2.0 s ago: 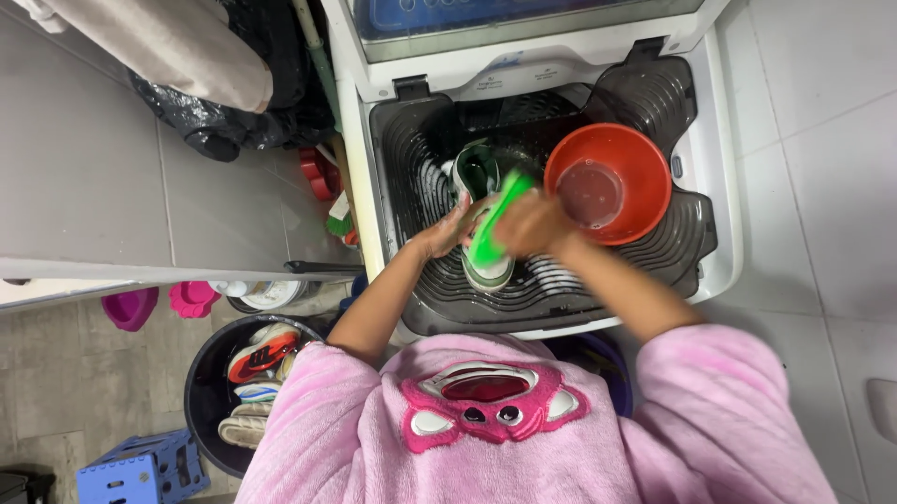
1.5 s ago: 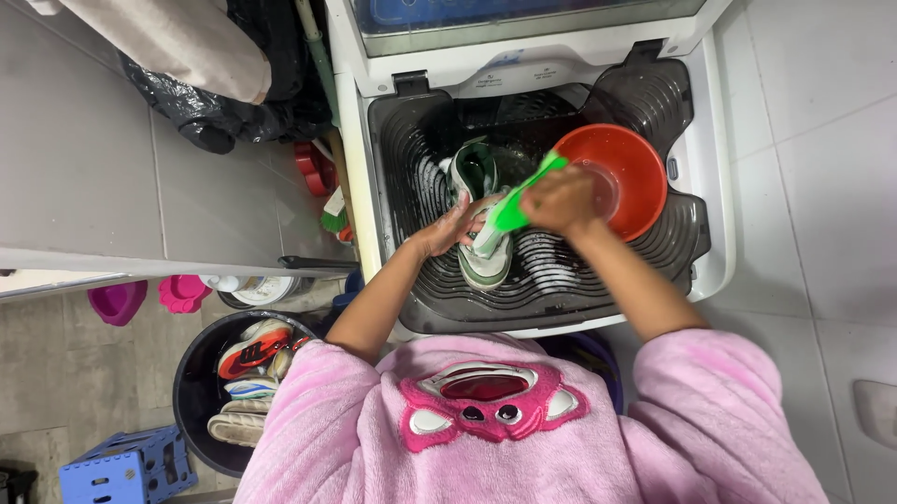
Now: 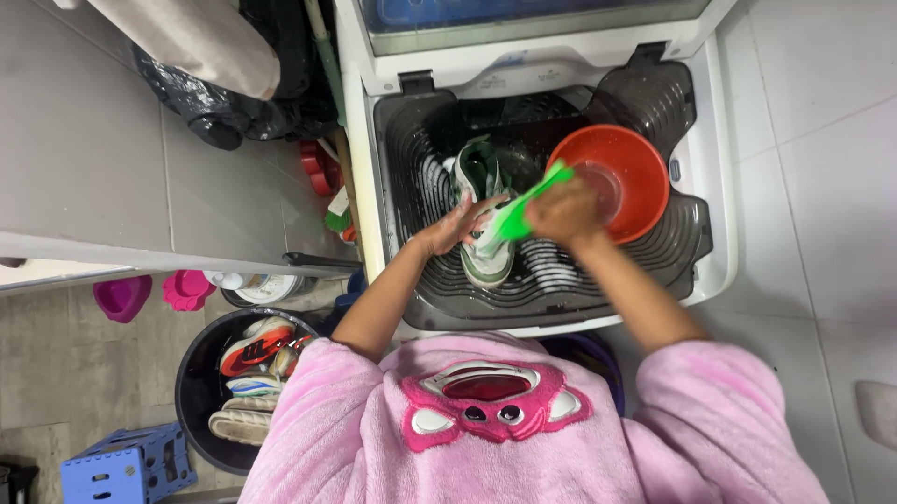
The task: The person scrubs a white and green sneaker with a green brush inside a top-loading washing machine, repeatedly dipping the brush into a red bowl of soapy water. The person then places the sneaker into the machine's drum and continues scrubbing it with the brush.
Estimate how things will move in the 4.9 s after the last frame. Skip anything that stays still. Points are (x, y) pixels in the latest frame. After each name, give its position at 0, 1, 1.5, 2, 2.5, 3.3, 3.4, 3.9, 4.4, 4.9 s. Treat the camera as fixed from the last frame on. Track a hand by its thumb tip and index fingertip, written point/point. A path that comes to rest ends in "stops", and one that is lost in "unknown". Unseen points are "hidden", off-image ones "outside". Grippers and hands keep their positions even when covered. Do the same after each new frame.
green scrub brush: (524, 207) (601, 195) (540, 198) (532, 172) (546, 203) (520, 229) (527, 235) (498, 164) (491, 232) (487, 241)
left hand: (465, 188)/(506, 192) (527, 223)/(520, 184) (460, 198)/(447, 184) (512, 202)/(496, 173) (476, 207)/(477, 186) (470, 190)/(492, 200) (472, 187)/(495, 198) (477, 195)/(480, 196) (474, 177)/(498, 193) (471, 181)/(495, 197)
right hand: (535, 200)/(551, 204) (643, 175)/(630, 214) (557, 210)/(555, 203) (559, 184)/(552, 184) (571, 213)/(561, 219) (534, 229)/(530, 244) (548, 227)/(543, 248) (516, 159)/(514, 181) (485, 256)/(502, 266) (481, 265)/(496, 272)

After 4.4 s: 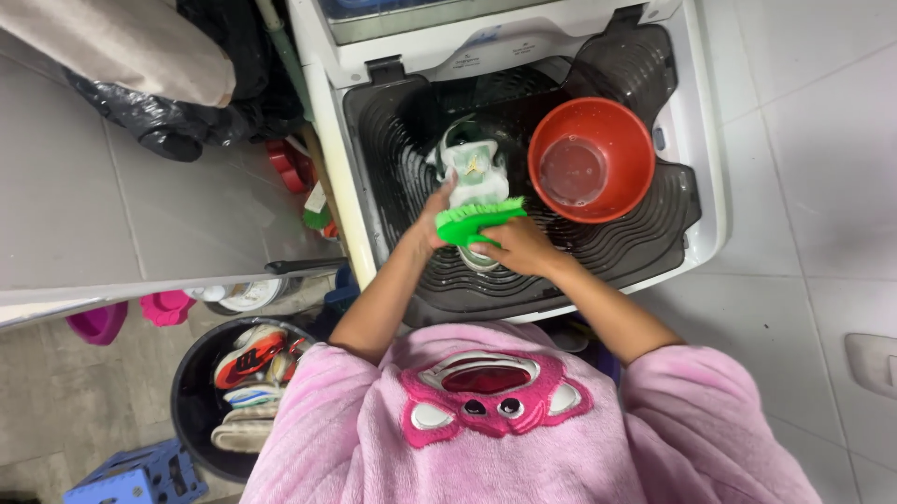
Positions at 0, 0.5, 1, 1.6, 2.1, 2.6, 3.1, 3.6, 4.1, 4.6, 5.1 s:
green scrub brush: (478, 221) (474, 231) (508, 222) (461, 201) (490, 215) (489, 170) (457, 177) (484, 169) (476, 175) (489, 171) (480, 181)
white and green sneaker: (475, 189) (476, 191) (474, 196) (476, 197) (469, 195) (464, 207) stops
left hand: (454, 166)/(480, 179) (451, 170)/(477, 183) (445, 158)/(487, 178) (449, 179)/(480, 186) (453, 193)/(464, 199) (487, 201)/(477, 151) (464, 198)/(456, 175) (462, 203)/(463, 181) (466, 205)/(456, 185) (462, 208)/(464, 189) (467, 219)/(470, 194)
right hand: (474, 246)/(492, 254) (471, 257)/(487, 261) (508, 241)/(517, 246) (461, 201)/(472, 225) (499, 213)/(506, 235) (500, 180)/(514, 195) (456, 168)/(479, 192) (509, 148)/(515, 160) (498, 149)/(505, 166) (509, 158)/(518, 179) (502, 163)/(512, 166)

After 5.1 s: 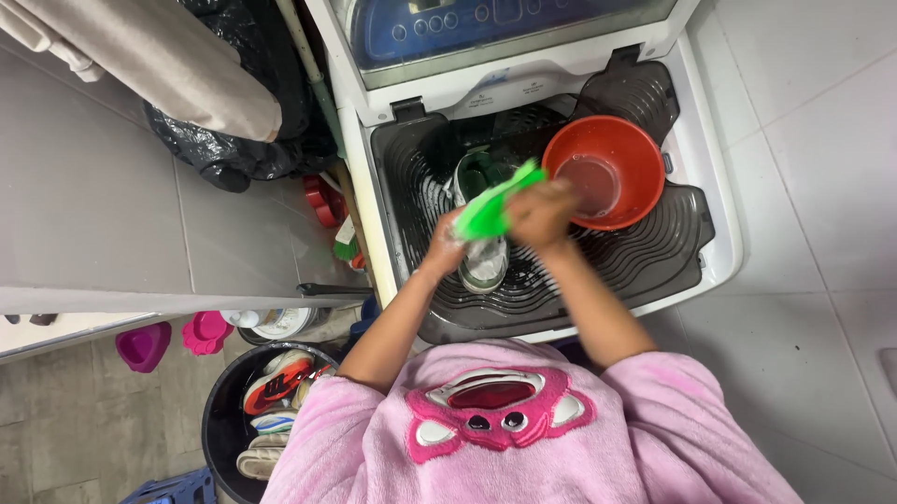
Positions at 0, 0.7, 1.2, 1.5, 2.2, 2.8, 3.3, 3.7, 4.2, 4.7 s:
green scrub brush: (495, 203) (527, 200) (539, 202) (514, 171) (509, 185) (485, 215) (498, 215) (481, 232) (506, 214) (504, 200)
white and green sneaker: (481, 232) (479, 217) (478, 212) (479, 215) (483, 216) (476, 214) (481, 209) (475, 211) (483, 215) (482, 218)
left hand: (482, 239)/(486, 216) (479, 195)/(468, 172) (493, 199)/(488, 191) (470, 191)/(472, 193) (460, 201)/(467, 204) (458, 199)/(464, 200) (456, 203)/(460, 205) (449, 207)/(458, 209) (454, 205)/(469, 203) (455, 203)/(466, 203)
right hand: (515, 186)/(525, 189) (556, 168)/(558, 209) (570, 174)/(572, 212) (532, 158)/(539, 178) (502, 176)/(523, 191) (490, 189)/(506, 225) (516, 195)/(523, 195) (486, 232)/(499, 247) (517, 201)/(534, 192) (517, 185)/(528, 205)

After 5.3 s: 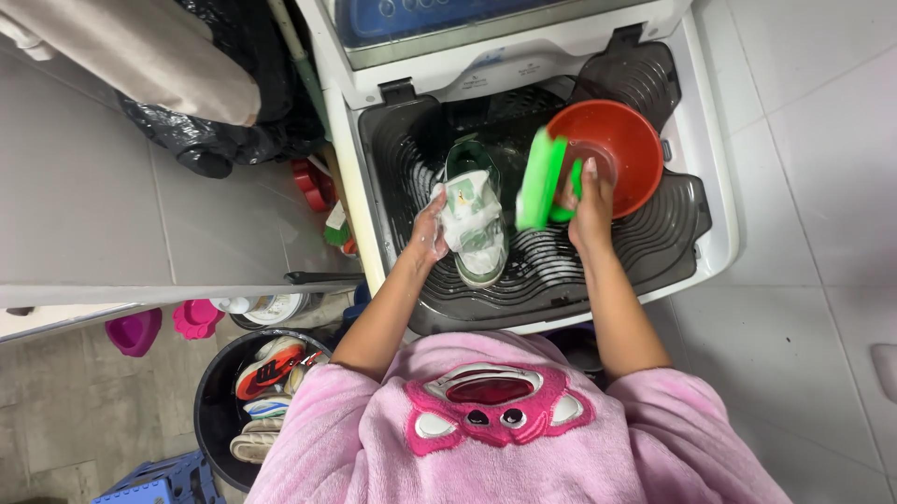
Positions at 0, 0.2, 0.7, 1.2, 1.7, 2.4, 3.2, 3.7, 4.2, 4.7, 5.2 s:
green scrub brush: (544, 179) (537, 138) (519, 248) (584, 235) (584, 235) (579, 234) (573, 235) (481, 200) (495, 199) (475, 162) (464, 137)
white and green sneaker: (475, 213) (476, 212) (480, 209) (483, 209) (473, 203) (487, 207) (455, 215) (455, 209) (468, 203) (468, 205) (472, 199)
left hand: (443, 191)/(454, 192) (452, 185)/(467, 189) (457, 183)/(470, 187) (493, 232)/(484, 228) (465, 229)/(460, 218) (514, 234)/(501, 200) (449, 229)/(445, 221) (478, 243)/(466, 217) (490, 241)/(480, 229) (482, 231)/(477, 228) (482, 238)/(478, 232)
right hand: (593, 160)/(573, 183) (542, 157)/(563, 157) (510, 268)/(533, 259) (577, 249)/(593, 253) (575, 249)/(593, 258) (577, 246)/(588, 252) (574, 250)/(580, 243) (486, 229)/(490, 165) (503, 221)/(491, 166) (475, 172)/(467, 131) (460, 143)/(458, 104)

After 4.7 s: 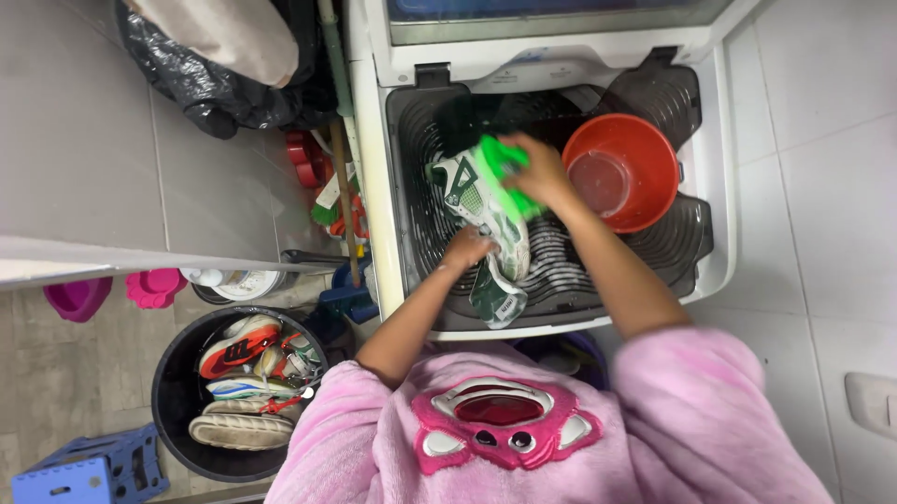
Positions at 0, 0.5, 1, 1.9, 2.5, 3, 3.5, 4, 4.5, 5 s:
green scrub brush: (505, 176) (494, 149) (508, 214) (471, 157) (484, 198) (469, 171) (520, 239) (491, 254) (505, 253) (579, 250)
white and green sneaker: (484, 217) (490, 211) (483, 219) (500, 216) (504, 222) (504, 221) (493, 211) (481, 210) (489, 215) (485, 218)
left hand: (497, 245)/(489, 241) (497, 254)/(491, 246) (458, 188)/(450, 182) (487, 203)/(473, 181) (483, 205)/(472, 180) (486, 204)/(474, 180) (488, 211)/(475, 188) (478, 228)/(466, 212) (474, 228)/(462, 202) (473, 208)/(454, 212)
right hand: (503, 187)/(500, 143) (490, 154)/(493, 113) (513, 227)/(508, 179) (471, 161)/(455, 125) (486, 200)/(470, 172) (464, 167)/(450, 139) (520, 254)/(522, 217) (495, 273)/(489, 248) (505, 272)/(506, 248) (580, 258)/(591, 236)

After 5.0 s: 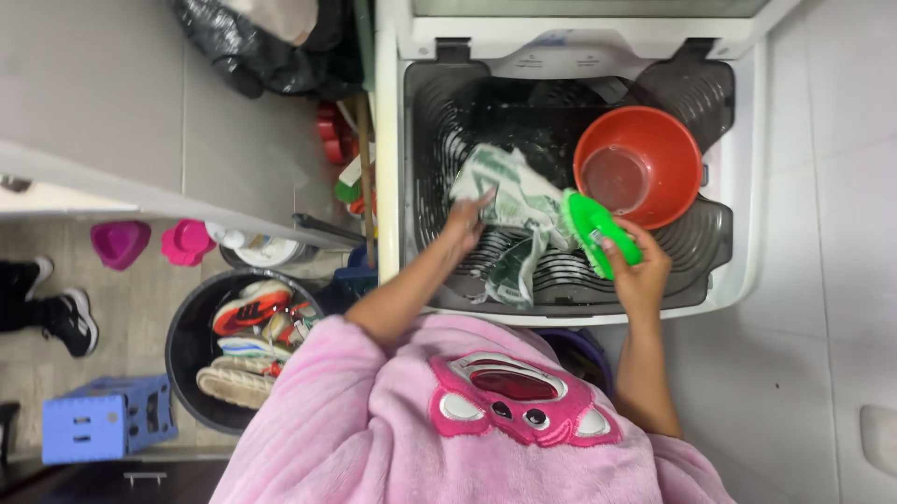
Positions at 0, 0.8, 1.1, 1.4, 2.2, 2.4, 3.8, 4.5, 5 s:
green scrub brush: (598, 234) (529, 190) (475, 167) (527, 196) (466, 177) (521, 193) (485, 181) (523, 203) (502, 214)
white and green sneaker: (510, 200) (512, 214) (517, 222) (508, 208) (520, 215) (506, 207) (515, 212) (504, 194) (514, 195)
left hand: (500, 188)/(480, 193) (500, 223)/(492, 227) (502, 224)/(495, 227) (497, 216)/(491, 217) (504, 224)/(495, 231) (497, 217)/(491, 220) (502, 218)/(495, 220) (494, 215)/(489, 219) (488, 207)/(490, 207)
right hand: (598, 241)/(612, 221) (540, 215)/(530, 176) (482, 185)/(476, 155) (536, 218)/(533, 187) (476, 195)/(473, 172) (530, 215)/(527, 186) (495, 200)/(491, 171) (528, 228)/(518, 196) (500, 238)/(493, 208)

